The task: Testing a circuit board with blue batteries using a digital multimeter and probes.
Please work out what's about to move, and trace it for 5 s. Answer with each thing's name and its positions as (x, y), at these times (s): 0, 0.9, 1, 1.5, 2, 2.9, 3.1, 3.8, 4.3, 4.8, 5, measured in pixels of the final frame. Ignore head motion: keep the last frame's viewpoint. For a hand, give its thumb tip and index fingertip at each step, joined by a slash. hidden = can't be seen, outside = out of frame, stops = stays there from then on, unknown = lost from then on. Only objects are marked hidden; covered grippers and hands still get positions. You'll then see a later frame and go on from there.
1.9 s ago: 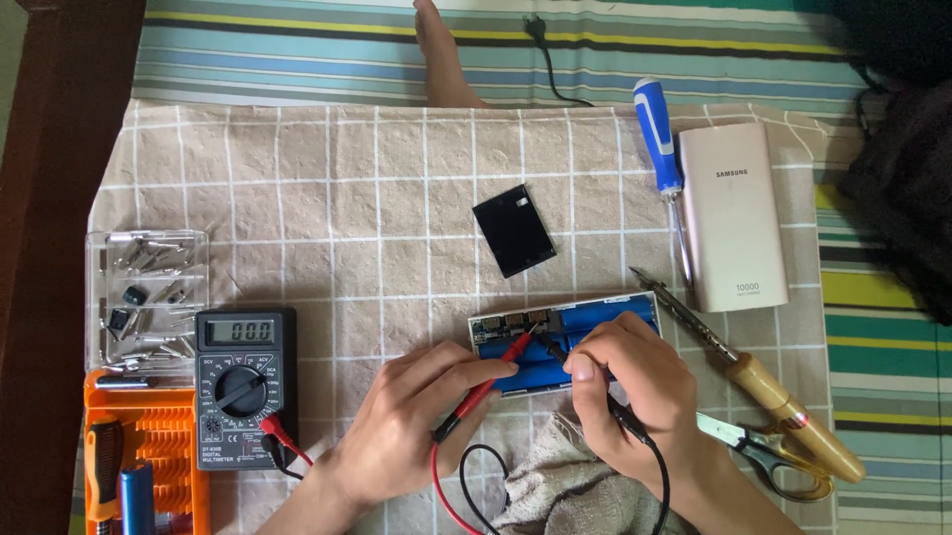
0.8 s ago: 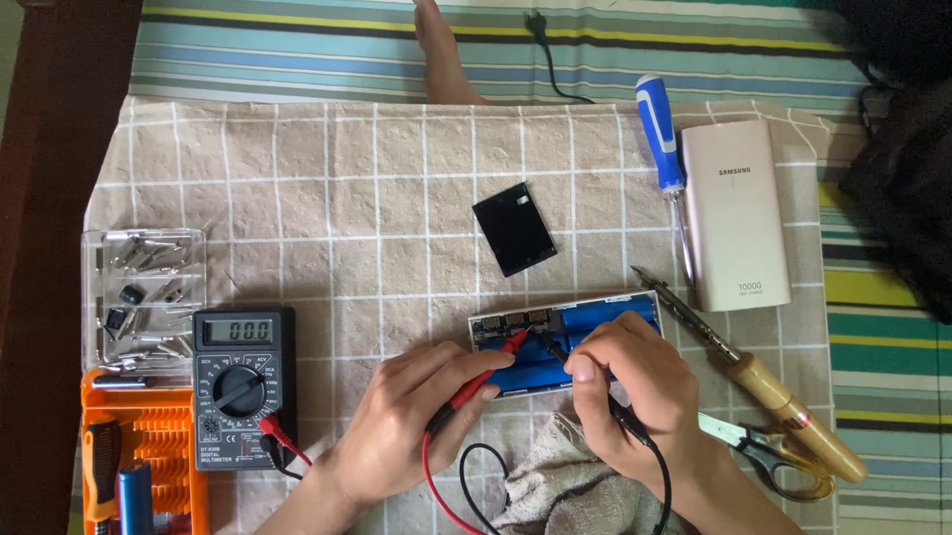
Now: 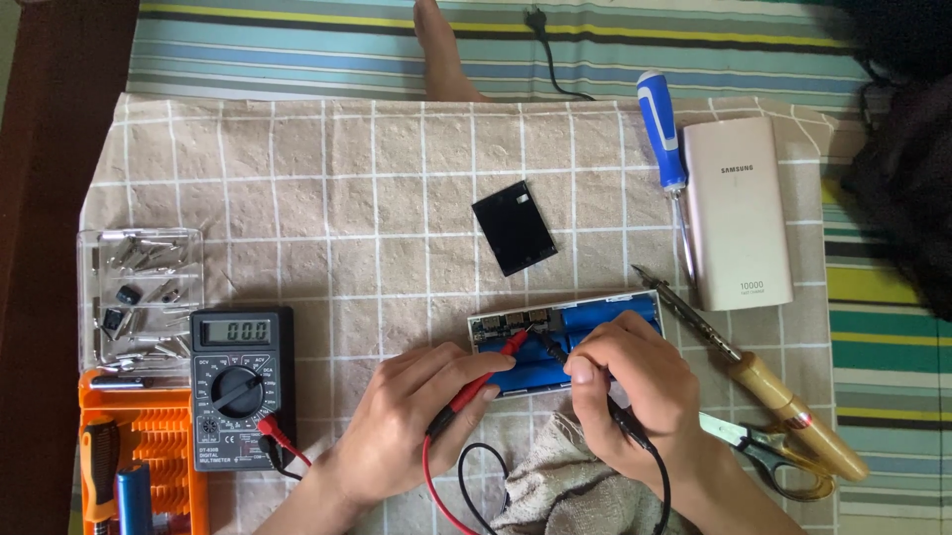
black multimeter probe: (593, 386) (593, 388) (593, 388) (591, 389) (593, 387) (609, 386) (618, 384) (614, 383) stops
left hand: (495, 390)/(511, 362) (496, 387)/(511, 364) (495, 388)/(509, 365) (496, 387)/(510, 364) (496, 388)/(511, 364) (490, 392)/(506, 365) (492, 396)/(509, 360) (491, 391)/(504, 342) stops
right hand: (577, 367)/(574, 380) (575, 370)/(574, 380) (576, 370)/(571, 379) (573, 372)/(572, 382) (573, 368)/(574, 382) (606, 364)/(591, 376) (620, 358)/(599, 367) (612, 351)/(597, 364) (611, 353)/(594, 363) stops

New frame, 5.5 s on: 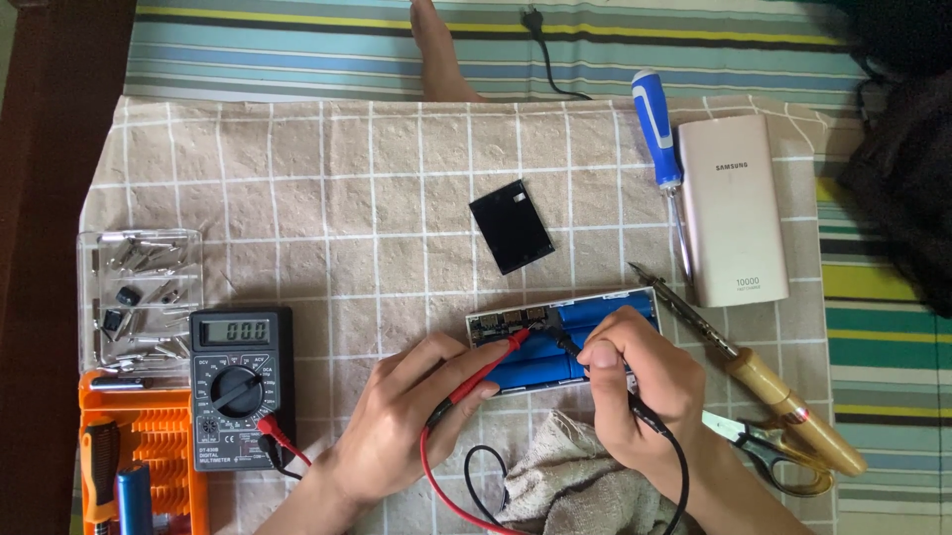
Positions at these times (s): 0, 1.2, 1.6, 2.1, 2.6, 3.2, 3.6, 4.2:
left hand: (489, 388)/(501, 341) (488, 387)/(499, 343) (488, 387)/(499, 343) (487, 386)/(496, 343) (486, 388)/(497, 350) (472, 384)/(483, 359) stops
right hand: (600, 352)/(588, 364) (597, 358)/(587, 368) (597, 356)/(585, 370) (596, 355)/(586, 370) (595, 355)/(584, 369) (578, 366)/(567, 375) stops

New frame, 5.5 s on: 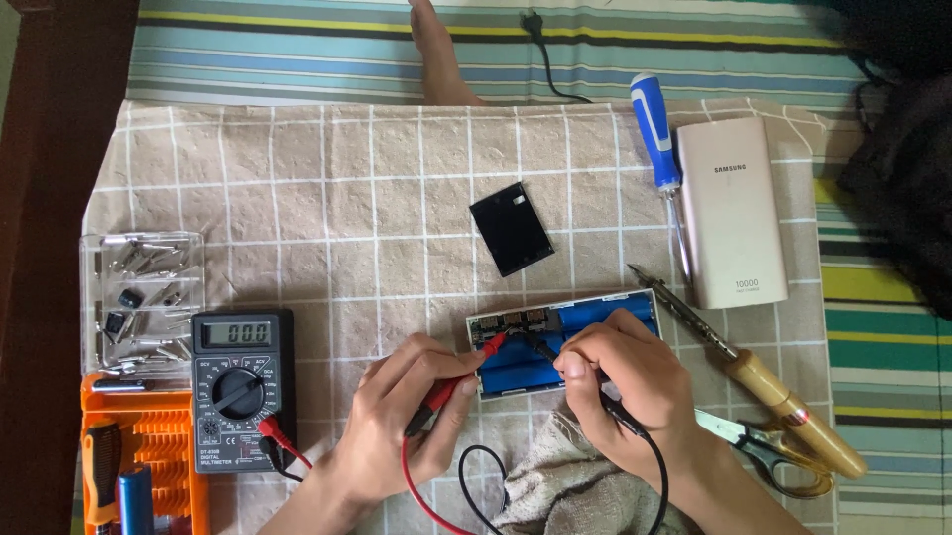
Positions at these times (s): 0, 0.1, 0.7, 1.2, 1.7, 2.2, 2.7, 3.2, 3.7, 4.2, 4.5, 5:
left hand: (474, 379)/(475, 364) (473, 379)/(474, 364) (474, 378)/(475, 370) (473, 382)/(476, 369) (474, 380)/(477, 368) (474, 380)/(475, 371) (473, 381)/(475, 368) (477, 380)/(477, 370) (478, 382)/(476, 373) (468, 381)/(466, 383) stops
right hand: (570, 364)/(565, 373) (569, 363)/(566, 373) (569, 366)/(565, 376) (568, 364)/(566, 379) (565, 366)/(563, 378) (568, 366)/(565, 382) (566, 365)/(562, 380) (561, 368)/(562, 380) (559, 368)/(561, 381) (549, 374)/(551, 383) (558, 371)/(556, 381) (549, 372)/(549, 377)

